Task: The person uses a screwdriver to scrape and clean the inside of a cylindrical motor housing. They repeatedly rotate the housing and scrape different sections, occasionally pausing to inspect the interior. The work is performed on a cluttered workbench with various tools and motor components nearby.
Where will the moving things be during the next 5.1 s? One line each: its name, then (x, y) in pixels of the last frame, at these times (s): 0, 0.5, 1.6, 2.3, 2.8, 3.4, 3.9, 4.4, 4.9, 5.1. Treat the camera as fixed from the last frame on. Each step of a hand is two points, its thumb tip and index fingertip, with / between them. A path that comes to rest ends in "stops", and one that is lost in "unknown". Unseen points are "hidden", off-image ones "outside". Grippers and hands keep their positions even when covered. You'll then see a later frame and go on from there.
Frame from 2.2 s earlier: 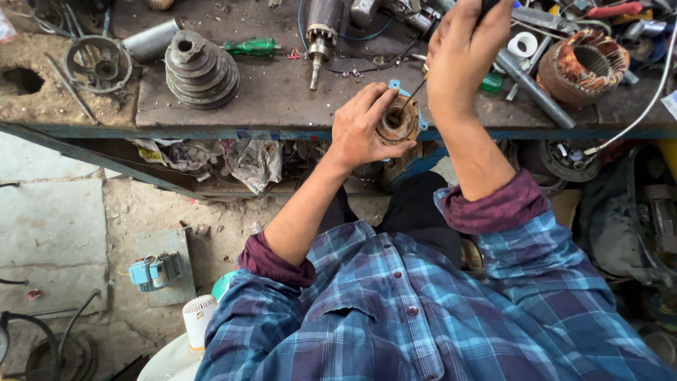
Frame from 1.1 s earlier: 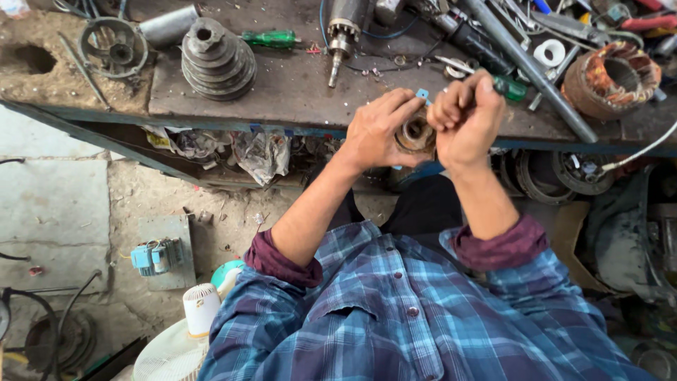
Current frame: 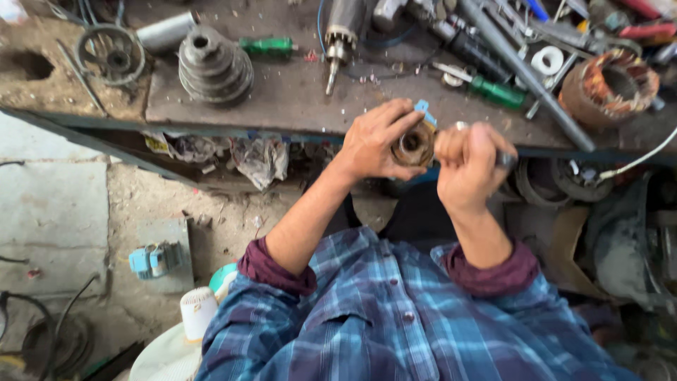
black-handled screwdriver with yellow sleeve: (460, 152) (471, 160) (474, 163) (425, 197) (457, 199) (446, 187) (457, 172) (469, 156) (458, 168) (458, 185)
left hand: (420, 169)/(422, 112) (420, 167)/(420, 111) (422, 169)/(421, 112) (422, 164)/(415, 109) (424, 169)/(417, 112) (422, 170)/(416, 113) (419, 172)/(416, 116) (416, 172)/(420, 116) (409, 178)/(419, 122) (408, 182)/(418, 126)
right hand: (481, 126)/(475, 161) (515, 151)/(497, 179) (536, 161)/(506, 178) (418, 231)/(420, 222) (480, 235)/(462, 228) (474, 204)/(457, 213) (503, 181)/(483, 200) (522, 152)/(506, 178) (504, 178)/(493, 192) (495, 203)/(483, 212)

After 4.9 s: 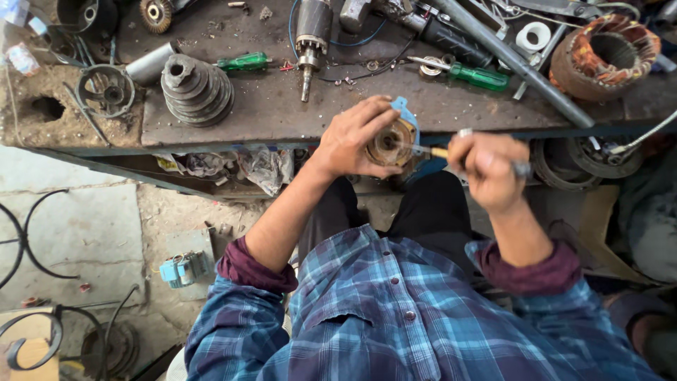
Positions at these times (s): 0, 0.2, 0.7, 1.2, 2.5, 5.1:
blue rusty motor housing: (390, 140) (394, 140) (393, 141) (394, 140) (402, 114) (432, 116)
black-handled screwdriver with yellow sleeve: (440, 152) (444, 170) (436, 172) (413, 190) (481, 178) (593, 83)
left hand: (398, 167)/(398, 110) (398, 171)/(399, 114) (398, 169)/(398, 114) (400, 171)/(397, 112) (419, 136)/(389, 78) (510, 126)/(503, 66)
right hand: (486, 158)/(482, 173) (481, 185)/(475, 195) (466, 204)/(472, 199) (417, 231)/(435, 227) (522, 194)/(503, 208) (545, 99)/(557, 89)

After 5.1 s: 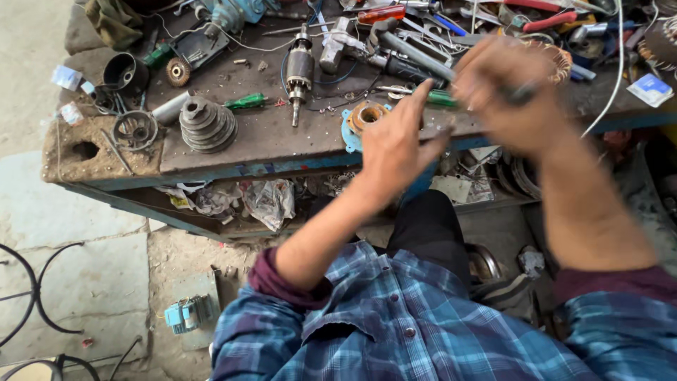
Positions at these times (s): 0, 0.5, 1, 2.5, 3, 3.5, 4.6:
blue rusty motor housing: (365, 122) (365, 122) (365, 122) (376, 117) (392, 80) (384, 73) (384, 73)
black-handled screwdriver with yellow sleeve: (481, 87) hidden hidden (454, 174) (456, 168) (420, 102) (419, 106)
right hand: (453, 102)/(460, 95) (304, 238)/(294, 185) (306, 214)/(311, 198) (502, 183)/(497, 181) (501, 176)/(498, 176) (446, 124)/(454, 115) (457, 116)/(471, 87)

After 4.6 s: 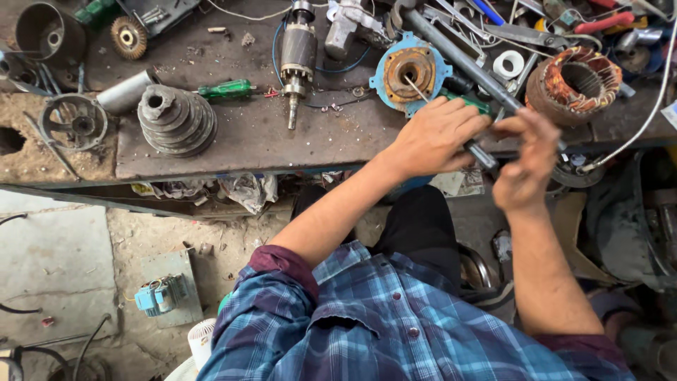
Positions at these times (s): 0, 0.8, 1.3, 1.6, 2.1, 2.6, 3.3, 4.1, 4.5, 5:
black-handled screwdriver with yellow sleeve: (446, 122) (451, 105) (453, 103) (454, 103) (454, 94) (460, 88) (462, 83) (456, 70) (454, 62) (445, 59)
claw hammer with grey metal handle: (476, 72) (476, 72) (488, 78) (579, 122) (524, 184) (570, 206) (563, 198) (604, 165) (607, 175) (586, 136)
left hand: (468, 157)/(485, 122) (490, 137)/(490, 108) (493, 120)/(481, 111) (492, 122)/(486, 114) (493, 109)/(487, 99) (493, 106)/(491, 96) (501, 90)/(495, 78) (498, 63)/(483, 57) (498, 61)/(485, 49) (488, 43)/(471, 45)
right hand: (502, 155)/(522, 116) (493, 105)/(505, 100) (504, 99)/(522, 107) (563, 171)/(526, 180) (517, 217)/(506, 213) (550, 231)/(525, 213) (568, 217)/(541, 209) (587, 192)/(560, 197) (581, 203)/(557, 198) (583, 154)/(559, 169)

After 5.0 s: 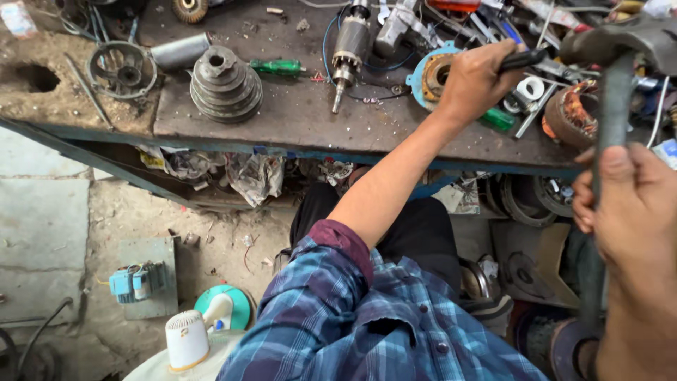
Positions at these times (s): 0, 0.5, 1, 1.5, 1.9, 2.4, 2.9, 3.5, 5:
blue rusty motor housing: (439, 77) (439, 77) (439, 77) (439, 77) (439, 77) (439, 77) (439, 77) (439, 77) (425, 85)
black-handled screwdriver with yellow sleeve: (483, 68) (444, 25) (427, 27) (403, 30) (390, 32) (370, 51) (320, 4) (288, 85) (306, 100)
claw hammer with grey metal handle: (611, 143) (592, 85) (561, 40) (523, 151) (513, 132) (510, 128) (514, 129) (527, 97) (499, 111)
left hand: (525, 57)/(510, 57) (470, 3)/(468, 13) outside/(432, 29) outside/(409, 10) outside/(387, 24) (353, 12)/(357, 38) outside (320, 73)/(303, 91) (334, 86)/(318, 101)
right hand: (616, 152)/(585, 170) (595, 104)/(573, 124) (568, 50)/(561, 66) (524, 150)/(515, 165) (509, 126)/(512, 132) (509, 123)/(514, 131) (514, 127)/(516, 133) (521, 103)/(534, 104) (393, 120)/(435, 67)

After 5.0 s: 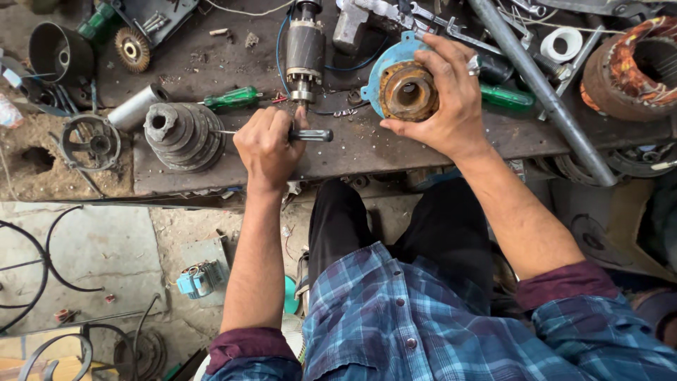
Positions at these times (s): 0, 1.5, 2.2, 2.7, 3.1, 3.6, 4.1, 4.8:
blue rusty motor housing: (407, 87) (394, 120) (404, 145) (398, 137) (401, 154) (403, 150) (399, 142) (392, 138)
black-handled screwdriver with yellow sleeve: (270, 133) (267, 133) (445, 147) (526, 180) (490, 218) (478, 171) (459, 192) (455, 135)
left hand: (300, 107)/(284, 131) (301, 108)/(286, 125) (428, 183)/(425, 145) (414, 158)/(378, 101) (401, 169)/(390, 131) (405, 168)/(388, 128) (407, 162)/(382, 115) (401, 157)/(365, 98)
right hand: (383, 126)/(420, 57) (377, 146)/(401, 88) (483, 167)/(481, 159) (539, 200)/(538, 188) (503, 238)/(509, 215) (505, 197)/(520, 160) (475, 210)/(472, 198) (479, 149)/(470, 127)

